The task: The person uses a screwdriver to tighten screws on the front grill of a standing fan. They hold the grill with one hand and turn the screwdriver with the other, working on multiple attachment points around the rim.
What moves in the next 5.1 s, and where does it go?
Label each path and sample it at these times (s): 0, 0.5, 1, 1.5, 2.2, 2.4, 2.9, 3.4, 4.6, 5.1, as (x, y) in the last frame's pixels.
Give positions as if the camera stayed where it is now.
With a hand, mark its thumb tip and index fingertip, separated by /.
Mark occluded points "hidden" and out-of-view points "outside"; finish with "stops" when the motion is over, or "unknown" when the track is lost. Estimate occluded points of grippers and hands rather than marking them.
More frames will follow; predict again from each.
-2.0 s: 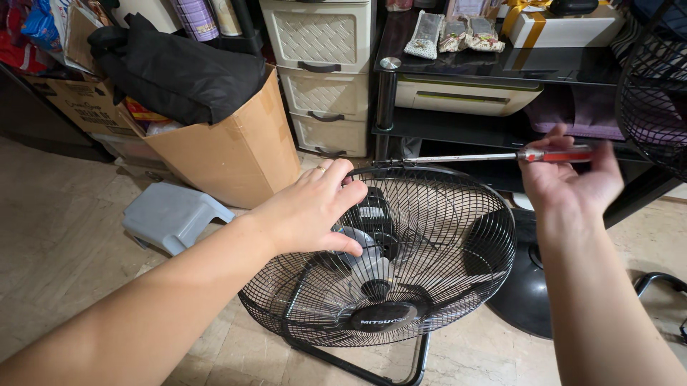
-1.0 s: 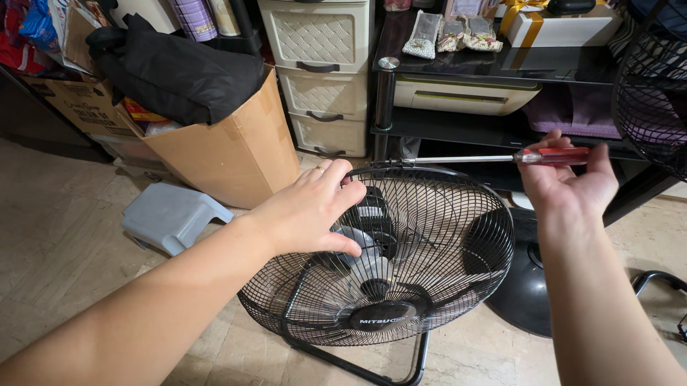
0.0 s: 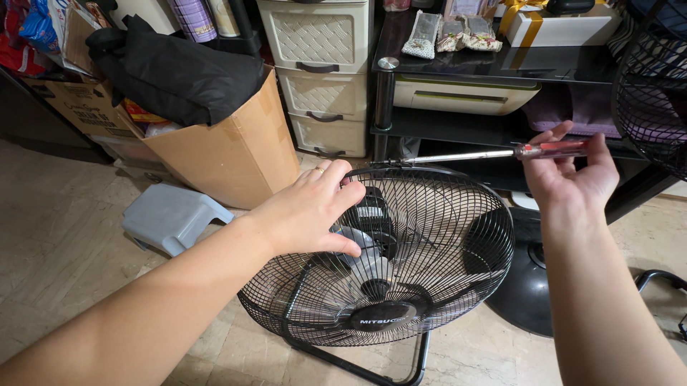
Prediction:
right hand: (603, 136)/(573, 131) (594, 155)/(577, 132) (598, 138)/(574, 134) (594, 139)/(575, 133) (587, 144)/(565, 137) (589, 154)/(573, 136) (596, 152)/(571, 136) (594, 140)/(573, 136) (591, 147)/(593, 124) (593, 140)/(575, 142)

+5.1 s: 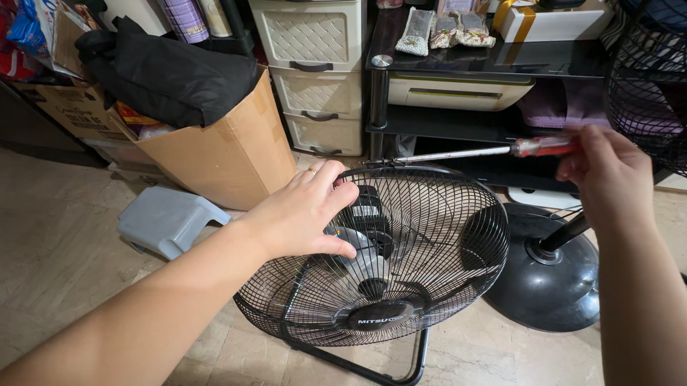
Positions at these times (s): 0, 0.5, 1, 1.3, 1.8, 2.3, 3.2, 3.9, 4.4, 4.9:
red-handled screwdriver: (513, 149) (513, 149) (514, 148) (511, 154) (509, 156) (507, 149) (515, 140) (600, 153) (459, 196) (445, 190)
left hand: (349, 257)/(351, 195) (349, 256)/(352, 194) (350, 257)/(351, 194) (350, 258)/(352, 194) (350, 259)/(353, 194) (350, 260)/(354, 194) (352, 262)/(355, 196) (353, 260)/(355, 196) (356, 258)/(356, 196) (339, 224)/(324, 174)
right hand: (588, 135)/(570, 138) (586, 138)/(575, 138) (582, 130)/(569, 130) (574, 129)/(565, 140) (572, 134)/(561, 142) (565, 130)/(569, 129) (595, 134)/(576, 128) outside (427, 201)/(444, 188) (416, 199)/(438, 203)

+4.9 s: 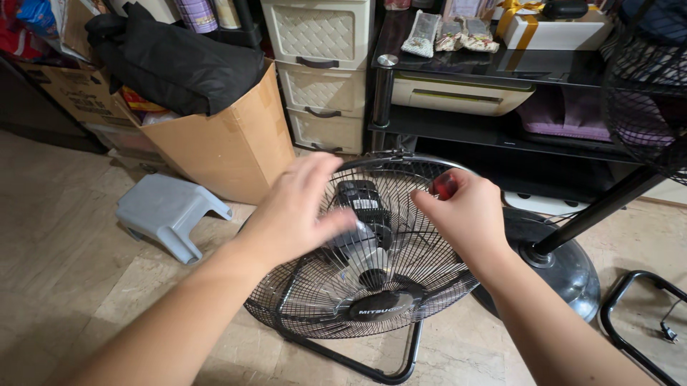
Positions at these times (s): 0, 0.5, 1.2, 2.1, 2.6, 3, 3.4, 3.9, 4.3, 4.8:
red-handled screwdriver: (445, 188) (446, 185) (463, 168) (442, 223) (453, 229) (417, 238) (414, 228) (422, 223) (445, 230) (455, 229)
left hand: (340, 216)/(329, 166) (268, 199)/(264, 194) (193, 197)/(196, 189) (219, 222)/(222, 210) (237, 228)/(242, 217) (255, 218)/(268, 206) (258, 220)/(274, 202) (270, 221)/(286, 206) (258, 223)/(270, 212) (230, 268)/(249, 235)
right hand: (417, 195)/(437, 200) (417, 190)/(438, 197) (434, 162)/(458, 146) (406, 206)/(416, 201) (479, 176)/(475, 191) (438, 205)/(437, 209) (436, 199)/(431, 203) (447, 188)/(442, 189) (471, 202)/(472, 203) (474, 190)/(473, 193)

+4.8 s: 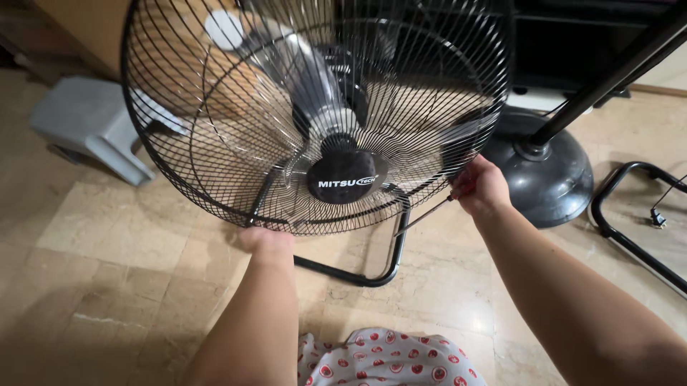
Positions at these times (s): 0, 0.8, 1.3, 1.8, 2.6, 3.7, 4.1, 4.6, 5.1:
red-handled screwdriver: (452, 196) (462, 189) (465, 182) (492, 122) (512, 68) (508, 82) (516, 74) (515, 77) (521, 65)
left hand: (234, 227)/(254, 201) (208, 161)/(189, 178) (325, 92)/(272, 59) (328, 61)/(319, 51) (389, 84)/(383, 80) (397, 95)/(387, 90) stops
right hand: (470, 158)/(468, 160) (457, 156)/(462, 133) (452, 145)/(453, 123) (520, 63)/(517, 63) (591, 74)/(562, 69) (582, 82)/(558, 72) (592, 65)/(573, 61) (591, 71)/(569, 67) (597, 45)/(580, 47)

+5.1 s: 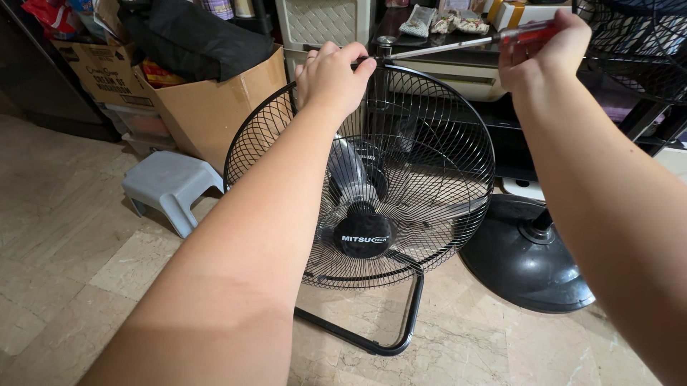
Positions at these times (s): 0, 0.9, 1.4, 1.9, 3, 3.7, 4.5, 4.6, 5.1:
red-handled screwdriver: (496, 39) (488, 55) (488, 52) (487, 52) (488, 59) (487, 56) (492, 47) (493, 43) (491, 49)
right hand: (565, 14)/(549, 18) (546, 40)/(547, 38) (550, 43)/(537, 33) (545, 31)/(534, 42) (543, 39)/(536, 41) (541, 45)/(535, 49) (565, 32)/(550, 34) (567, 33)/(554, 30) (560, 42)/(551, 31)

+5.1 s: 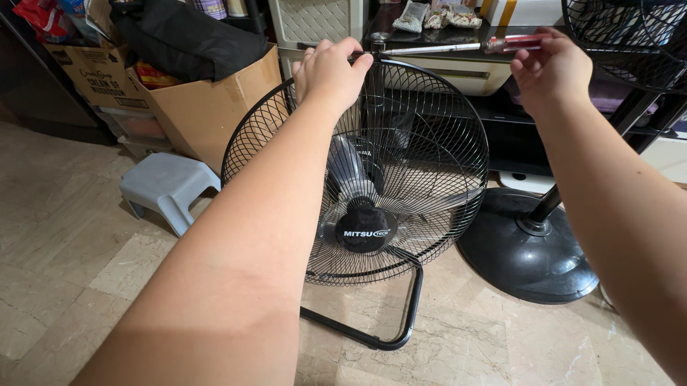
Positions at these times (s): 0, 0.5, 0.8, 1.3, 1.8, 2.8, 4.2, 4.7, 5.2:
right hand: (552, 36)/(543, 25) (548, 39)/(545, 21) (547, 34)/(541, 32) (546, 40)/(550, 19) (536, 58)/(538, 37) (549, 44)/(541, 31) (548, 36)/(538, 35) (546, 33)/(537, 36) (544, 45)/(540, 27)

